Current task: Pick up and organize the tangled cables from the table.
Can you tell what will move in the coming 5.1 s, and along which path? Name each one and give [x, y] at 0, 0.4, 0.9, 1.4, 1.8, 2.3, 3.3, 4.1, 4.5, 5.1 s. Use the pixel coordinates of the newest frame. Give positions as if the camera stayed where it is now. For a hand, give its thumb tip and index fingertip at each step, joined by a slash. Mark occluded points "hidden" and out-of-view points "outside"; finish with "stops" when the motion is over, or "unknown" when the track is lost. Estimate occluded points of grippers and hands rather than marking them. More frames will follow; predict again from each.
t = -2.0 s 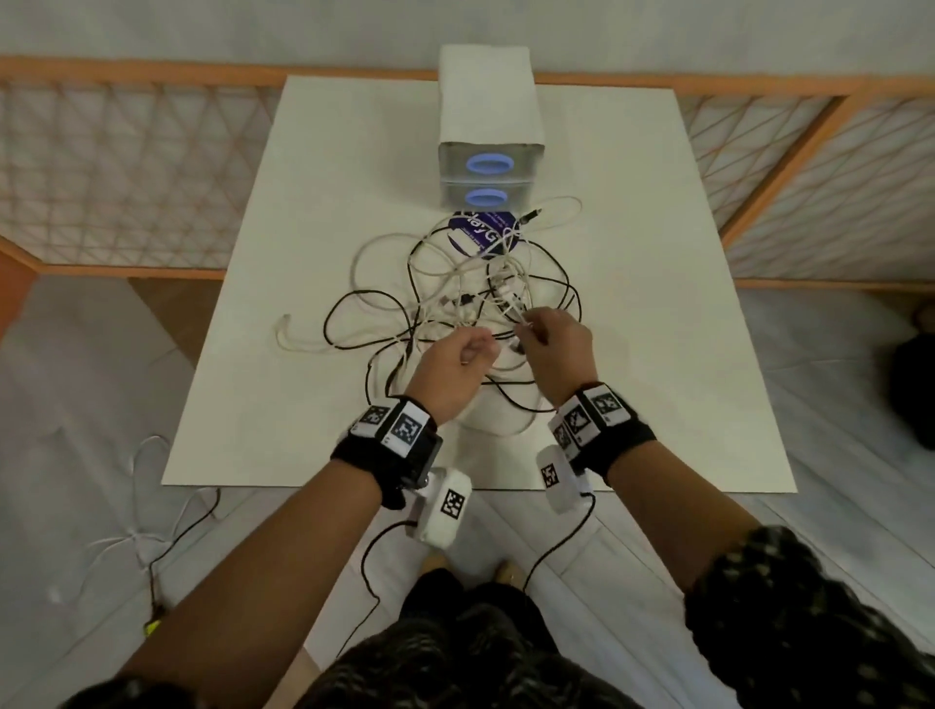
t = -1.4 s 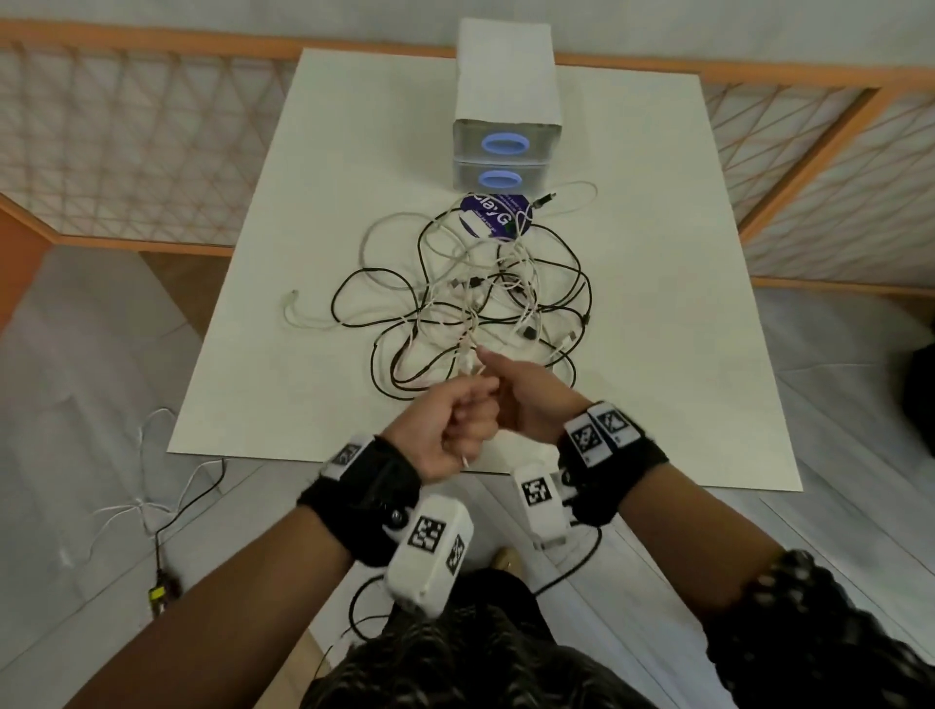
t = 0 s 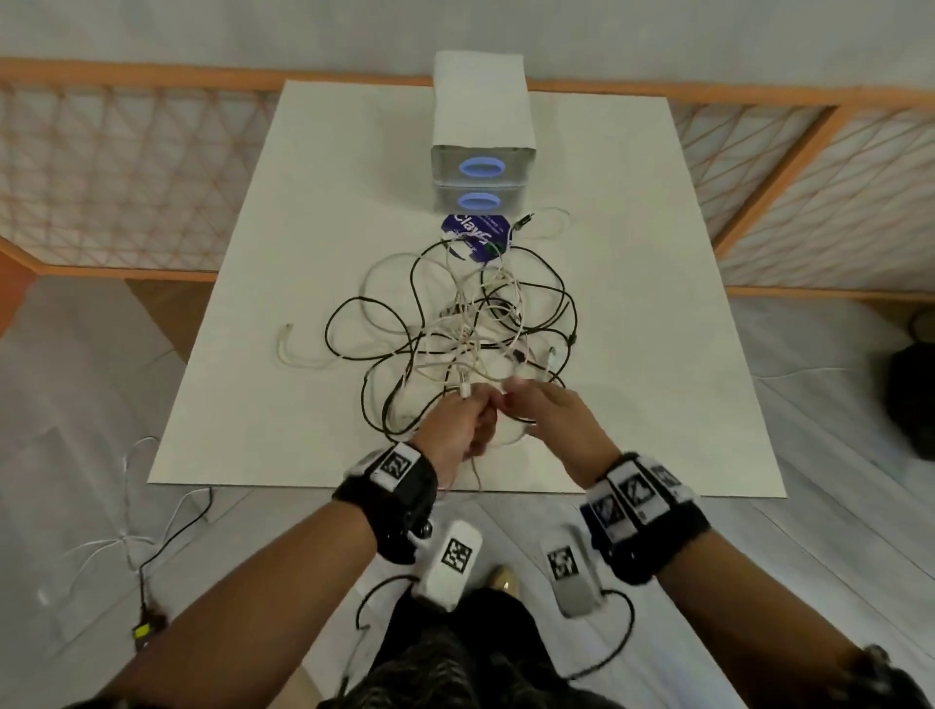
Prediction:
tangled black and white cables: [467, 333] [463, 343] [478, 334] [485, 329] [485, 334] [472, 331] [469, 341] [447, 346] [447, 340] [458, 337]
left hand: [486, 384]/[498, 401] [481, 382]/[508, 389] [480, 341]/[502, 351] [449, 311]/[475, 310] [471, 338]/[506, 342] [478, 323]/[492, 328] [460, 364]/[474, 372] [421, 387]/[432, 403] [420, 353]/[445, 362] [484, 317]/[503, 318]
right hand: [508, 385]/[495, 393] [488, 386]/[493, 417] [502, 407]/[506, 394] [505, 453]/[506, 471] [493, 399]/[477, 414] [493, 434]/[494, 409] [499, 421]/[492, 434] [488, 391]/[478, 391] [463, 377]/[464, 372] [534, 311]/[525, 323]

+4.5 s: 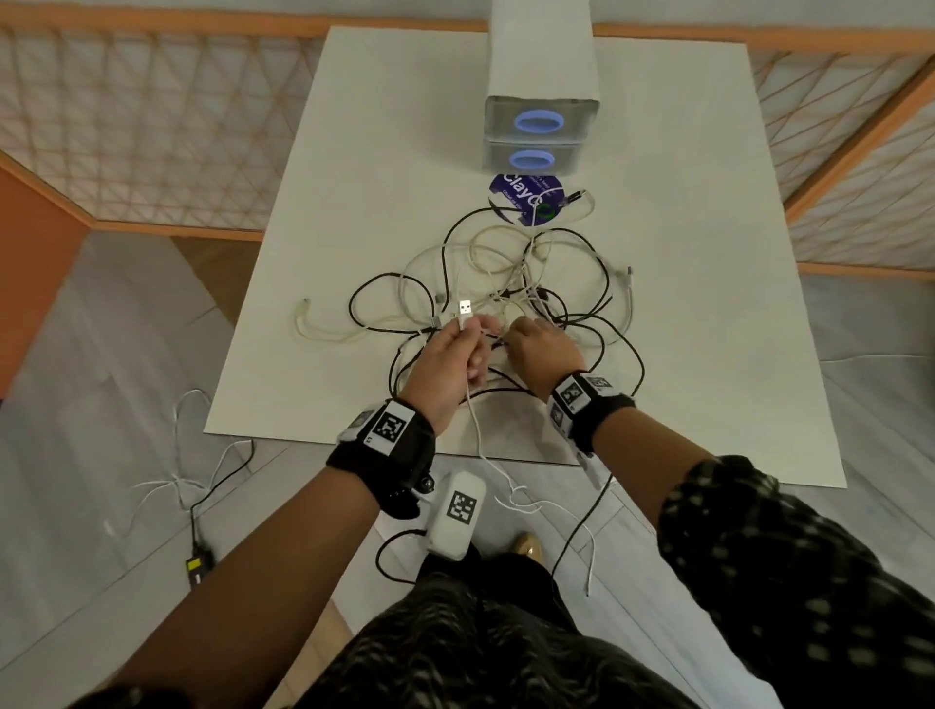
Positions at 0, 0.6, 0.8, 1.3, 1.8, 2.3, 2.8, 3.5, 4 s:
tangled black and white cables: [497, 307] [513, 304] [518, 307] [502, 318] [524, 329] [538, 336] [543, 307] [533, 318] [529, 321]
left hand: [472, 319]/[497, 329] [542, 283]/[562, 286] [542, 268]/[542, 286] [514, 359]/[517, 381] [543, 355]/[554, 389] [561, 379]/[570, 401] [517, 287]/[537, 287] [534, 342]/[548, 351] [520, 327]/[533, 330]
right hand: [509, 346]/[509, 340] [597, 279]/[585, 291] [554, 335]/[541, 403] [536, 328]/[528, 341] [598, 397]/[577, 398] [555, 370]/[544, 377] [583, 473]/[576, 471] [552, 423]/[546, 411] [565, 463]/[558, 455]

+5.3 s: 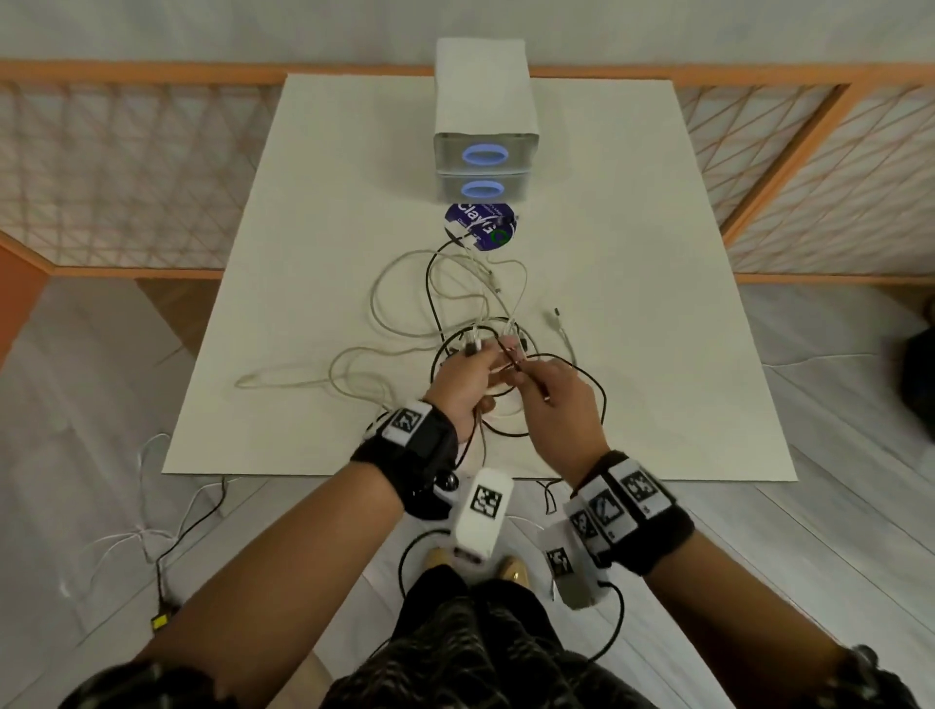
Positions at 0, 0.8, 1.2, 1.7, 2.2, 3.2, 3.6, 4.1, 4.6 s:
tangled black and white cables: [476, 339] [474, 338] [469, 351] [467, 368] [458, 366] [455, 337] [481, 345] [468, 345] [470, 327]
left hand: [491, 342]/[515, 343] [507, 348]/[537, 347] [441, 312]/[462, 301] [441, 405]/[449, 417] [437, 429]/[427, 454] [508, 354]/[492, 338] [527, 303]/[525, 311] [474, 341]/[452, 375] [482, 290]/[513, 306]
right hand: [521, 375]/[507, 378] [501, 389]/[490, 397] [527, 521]/[524, 528] [552, 546]/[540, 530] [559, 411]/[549, 413] [539, 312]/[544, 335] [566, 312]/[550, 351] [527, 338]/[527, 337] [511, 392]/[501, 399]

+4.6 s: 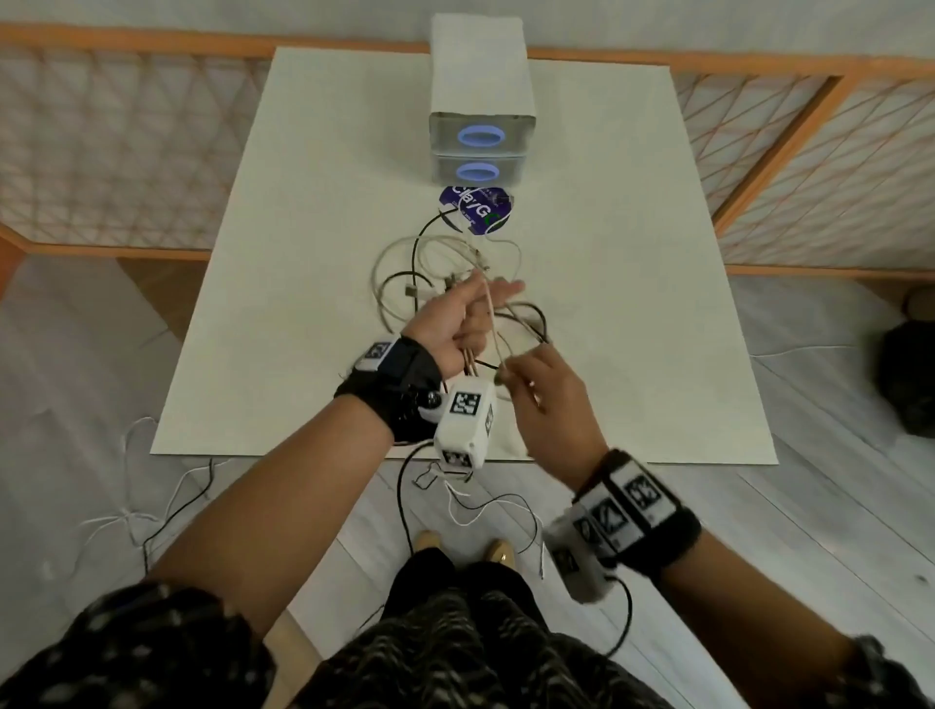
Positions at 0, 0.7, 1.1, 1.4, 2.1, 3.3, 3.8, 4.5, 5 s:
tangled black and white cables: [465, 310] [463, 312] [468, 320] [468, 313] [471, 317] [459, 337] [481, 356] [491, 349] [481, 313]
left hand: [478, 272]/[508, 289] [454, 265]/[475, 277] [512, 345]/[527, 348] [494, 304]/[518, 314] [494, 316]/[503, 305] [415, 380]/[431, 391] [472, 367]/[452, 391] [438, 323]/[438, 350] [435, 313]/[426, 333]
right hand: [505, 375]/[495, 382] [535, 397]/[516, 404] [503, 362]/[496, 371] [502, 441]/[486, 447] [539, 408]/[523, 423] [484, 378]/[479, 347] [502, 405]/[504, 404] [514, 412]/[507, 403] [530, 320]/[522, 331]

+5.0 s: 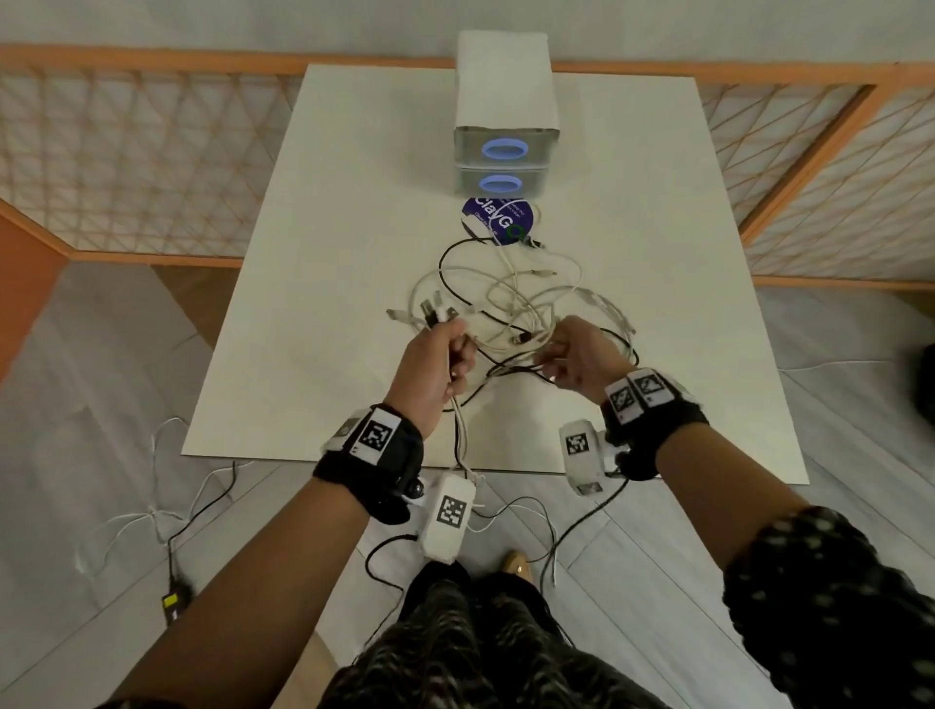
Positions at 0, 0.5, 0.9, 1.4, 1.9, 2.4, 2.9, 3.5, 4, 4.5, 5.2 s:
tangled black and white cables: [504, 325] [508, 327] [507, 339] [504, 342] [507, 346] [524, 339] [522, 350] [526, 357] [511, 359] [502, 368] [500, 373]
left hand: [459, 324]/[449, 344] [451, 321]/[464, 341] [471, 321]/[477, 361] [400, 332]/[432, 371] [516, 408]/[516, 451] [487, 307]/[524, 316] [529, 368]/[557, 404] [566, 443]/[558, 485] [533, 426]/[556, 443] [495, 362]/[520, 371] [482, 365]/[506, 377]
right hand: [553, 331]/[545, 342] [537, 350]/[526, 357] [493, 392]/[488, 406] [593, 328]/[585, 338] [564, 315]/[558, 330] [555, 420]/[556, 444] [560, 388]/[550, 394] [577, 385]/[539, 409] [553, 415]/[545, 423] [551, 520]/[548, 505] [552, 520]/[545, 523]

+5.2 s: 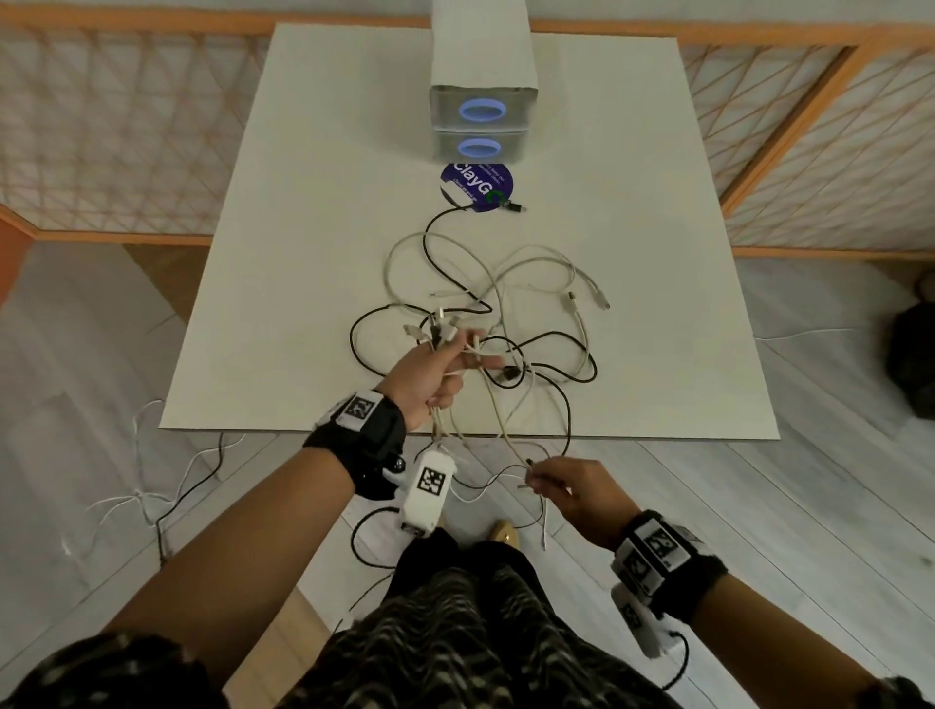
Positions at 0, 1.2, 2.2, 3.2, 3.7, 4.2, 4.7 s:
tangled black and white cables: [479, 336] [475, 343] [462, 327] [454, 345] [451, 328] [440, 340] [436, 353]
left hand: [460, 328]/[485, 340] [463, 372]/[446, 391] [432, 350]/[449, 377] [410, 352]/[386, 385] [474, 348]/[479, 363] [407, 332]/[427, 352] [369, 348]/[387, 375]
right hand: [532, 479]/[526, 482] [503, 435]/[498, 422] [517, 336]/[519, 334] [522, 379]/[520, 372] [476, 377]/[463, 356] [487, 392]/[491, 435] [489, 397]/[492, 413]

